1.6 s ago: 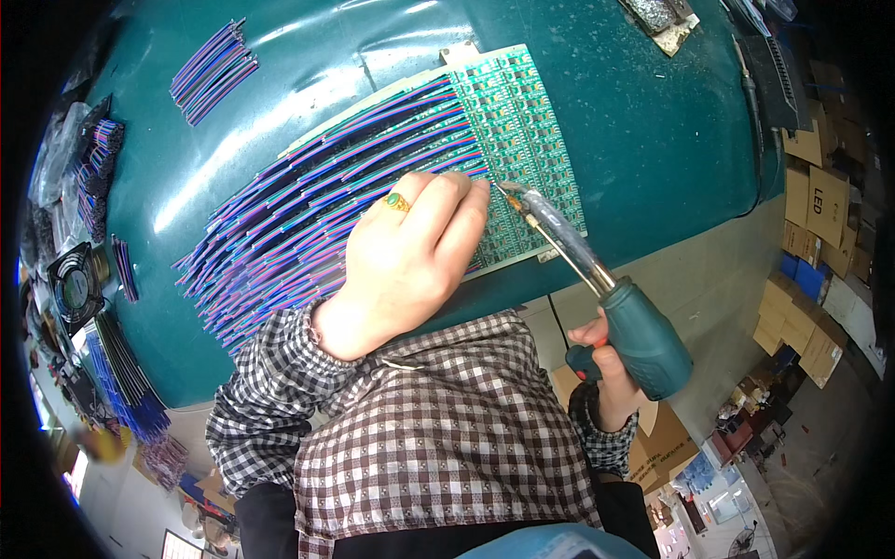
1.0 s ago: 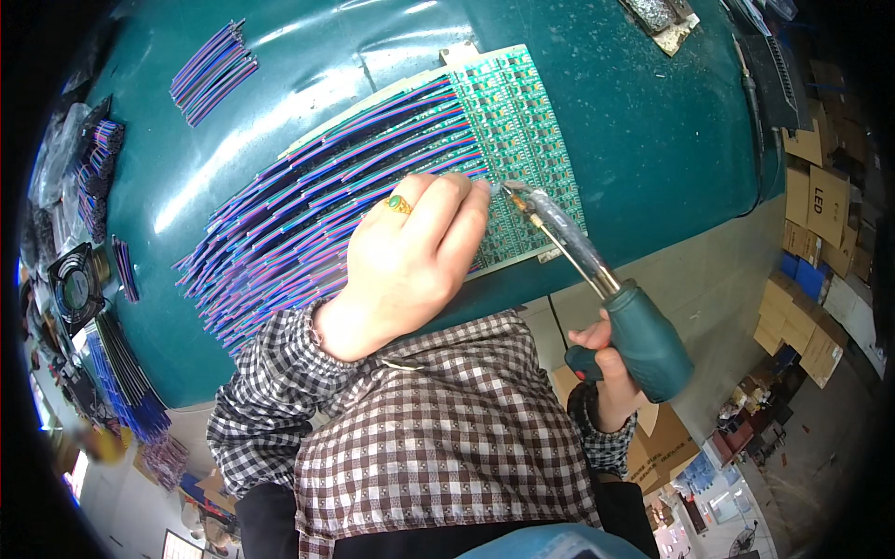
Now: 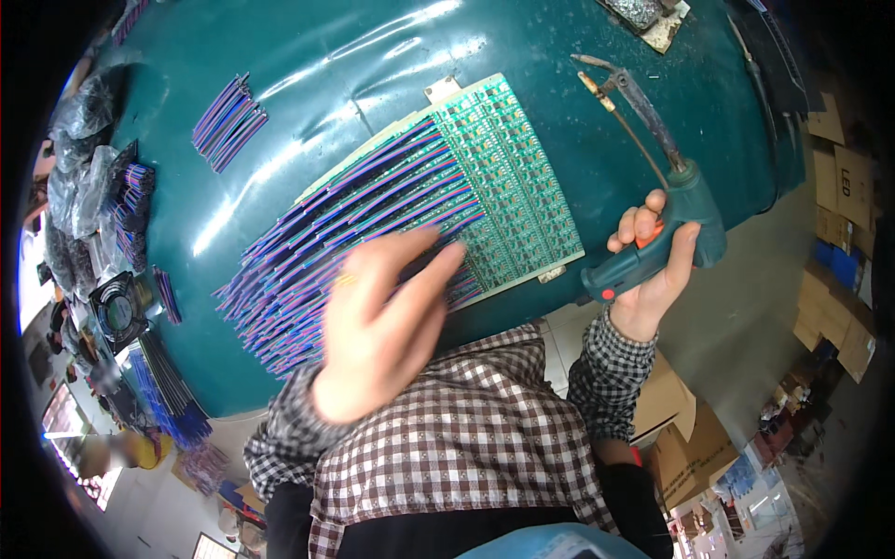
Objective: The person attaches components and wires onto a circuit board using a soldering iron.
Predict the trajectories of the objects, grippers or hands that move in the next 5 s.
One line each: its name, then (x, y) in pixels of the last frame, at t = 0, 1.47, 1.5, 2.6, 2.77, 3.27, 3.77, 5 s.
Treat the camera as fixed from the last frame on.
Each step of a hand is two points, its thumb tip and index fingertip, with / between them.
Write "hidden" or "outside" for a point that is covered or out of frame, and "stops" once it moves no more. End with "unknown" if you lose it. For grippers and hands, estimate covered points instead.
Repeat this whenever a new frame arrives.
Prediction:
green soldering gun: (684, 196) (698, 220) (702, 227) (651, 324) (656, 326) (638, 323) stops
left hand: (414, 286)/(438, 251) (261, 176)/(260, 165) (306, 195)/(306, 179) (463, 260)/(482, 226) stops
right hand: (701, 226)/(651, 197) (707, 240)/(667, 215) (711, 249)/(671, 222) (626, 370)/(628, 317) (620, 372)/(625, 317) (601, 369)/(611, 320) (593, 367)/(610, 330) (597, 365)/(613, 315)

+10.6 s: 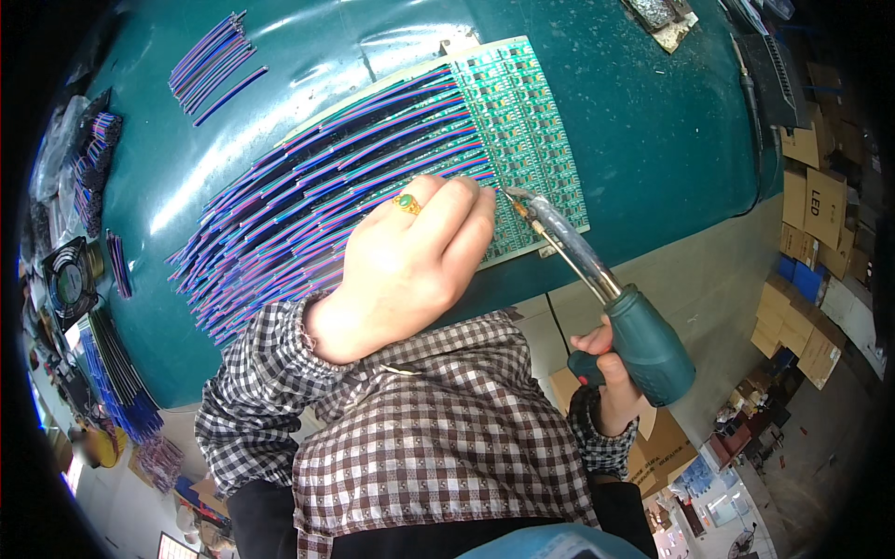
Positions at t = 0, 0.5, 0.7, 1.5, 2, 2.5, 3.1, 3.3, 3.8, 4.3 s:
green soldering gun: (631, 313) (631, 316) (637, 315) (699, 268) (693, 261) (690, 265) (682, 271) (680, 269) (680, 273) (677, 282)
multicolored ribbon wire: (231, 94) (231, 94) (231, 94) (231, 94) (238, 91) (244, 90) (249, 89) (252, 92) (242, 98) (230, 105)
left hand: (465, 229)/(486, 193) (466, 228)/(486, 195) (465, 226)/(485, 193) (365, 280)/(398, 237) (251, 92)/(243, 85) (243, 82)/(237, 79) (247, 83)/(243, 77) (248, 89)/(248, 75) (266, 108)/(256, 101) (234, 109)/(229, 105)
right hand: (597, 359)/(605, 308) (593, 361)/(603, 310) (603, 361)/(610, 309) (694, 313)/(660, 265) (693, 295)/(661, 260) (690, 297)/(661, 264) (678, 306)/(653, 271) (676, 306)/(651, 271) (674, 307)/(648, 272) (670, 313)/(648, 279)

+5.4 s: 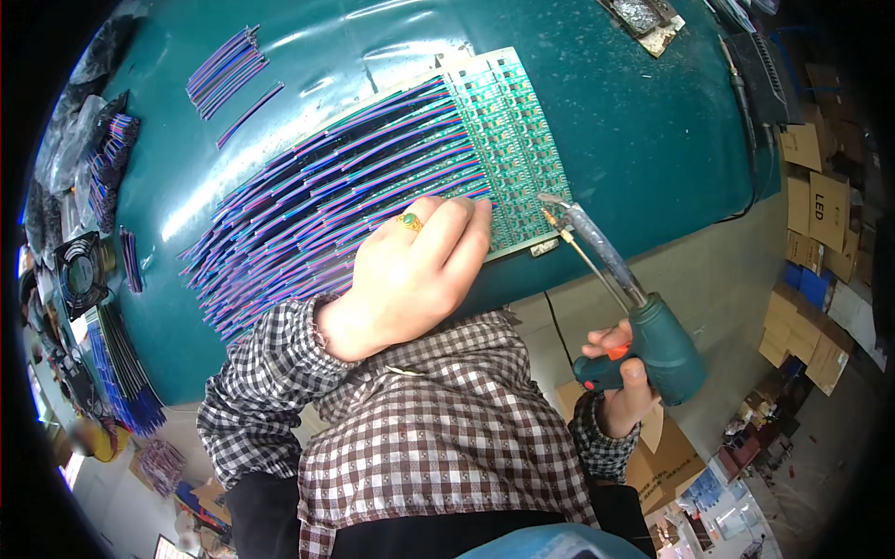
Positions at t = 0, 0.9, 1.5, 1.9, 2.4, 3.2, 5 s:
green soldering gun: (652, 320) (624, 317) (629, 316) (630, 318) (629, 318) (633, 320) (624, 318)
right hand: (636, 360)/(624, 316) (588, 360)/(601, 313) (594, 359)/(607, 312) (597, 360)/(608, 314) (595, 361)/(605, 313) (599, 361)/(610, 313) (588, 361)/(600, 315)

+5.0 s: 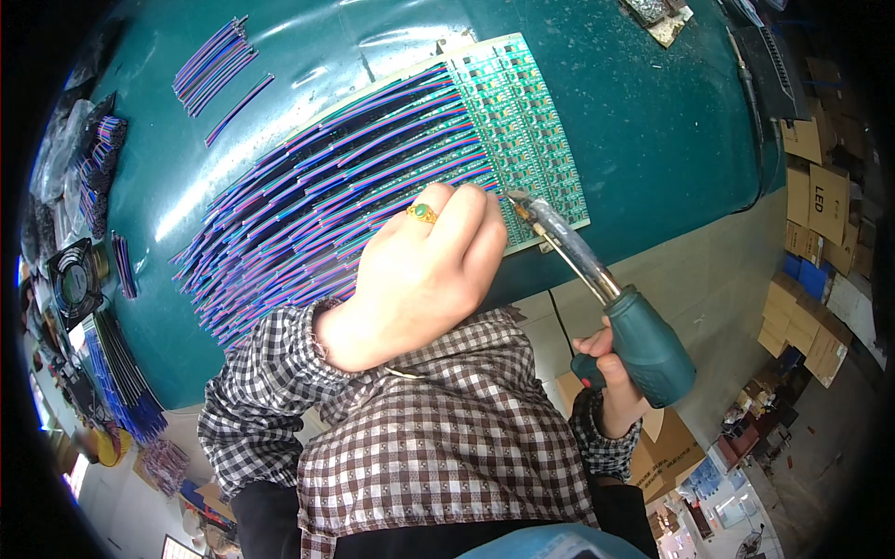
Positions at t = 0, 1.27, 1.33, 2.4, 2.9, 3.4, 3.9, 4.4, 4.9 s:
green soldering gun: (631, 314) (632, 318) (632, 318) (633, 322) (629, 320) (640, 321) (637, 318) (689, 302) (692, 277)
multicolored ribbon wire: (239, 109) (239, 109) (239, 109) (239, 109) (239, 109) (239, 109) (239, 109) (239, 109) (252, 95)
left hand: (472, 245)/(485, 206) (469, 244)/(487, 204) (469, 243)/(487, 204) (466, 242)/(488, 202) (468, 241)/(490, 201) (468, 241)/(489, 201) (466, 239)/(487, 204) (322, 259)/(347, 211) (255, 101)/(246, 97)
right hand: (595, 359)/(606, 311) (596, 364)/(607, 312) (595, 364)/(607, 312) (598, 365)/(607, 317) (594, 363)/(605, 317) (606, 364)/(613, 314) (607, 361)/(610, 312) (683, 343)/(651, 297) (693, 310)/(663, 274)

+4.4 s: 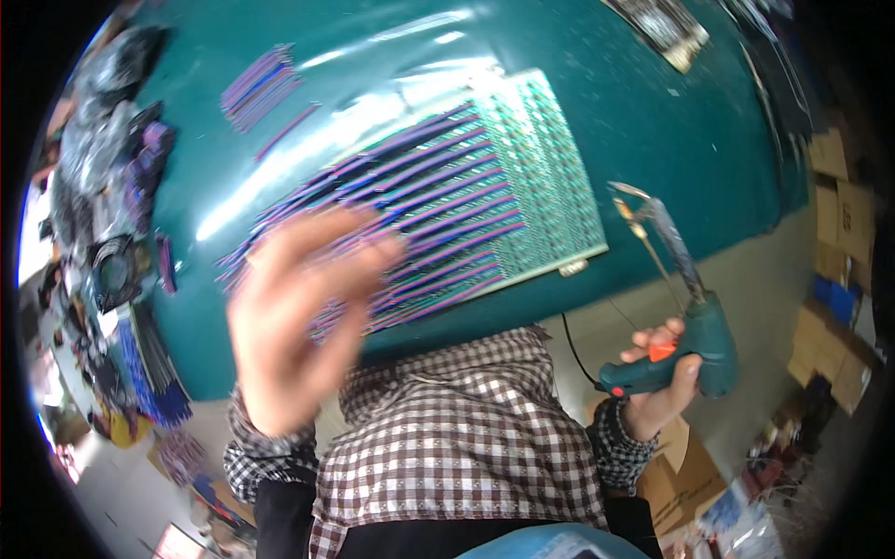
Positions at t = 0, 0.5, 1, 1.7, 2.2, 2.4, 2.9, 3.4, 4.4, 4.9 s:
green soldering gun: (703, 319) (706, 294) (707, 300) (700, 307) (699, 306) (698, 306) (698, 309) (693, 327) (654, 346) (650, 344)
left hand: (357, 276)/(378, 235) (293, 129)/(285, 125) (293, 126)/(288, 122) (280, 129)/(280, 116) (281, 132)/(275, 121) (283, 136)/(276, 129) (285, 150)/(287, 129) (490, 272)/(513, 234) (501, 258)/(512, 245) (503, 255)/(510, 247)
right hand: (696, 360)/(667, 315) (707, 327)/(680, 292) (705, 334)/(679, 297) (696, 342)/(672, 305) (692, 340)/(669, 305) (692, 341)/(668, 306) (690, 345)/(671, 308) (685, 372)/(664, 329) (623, 389)/(630, 339) (617, 385)/(629, 338)

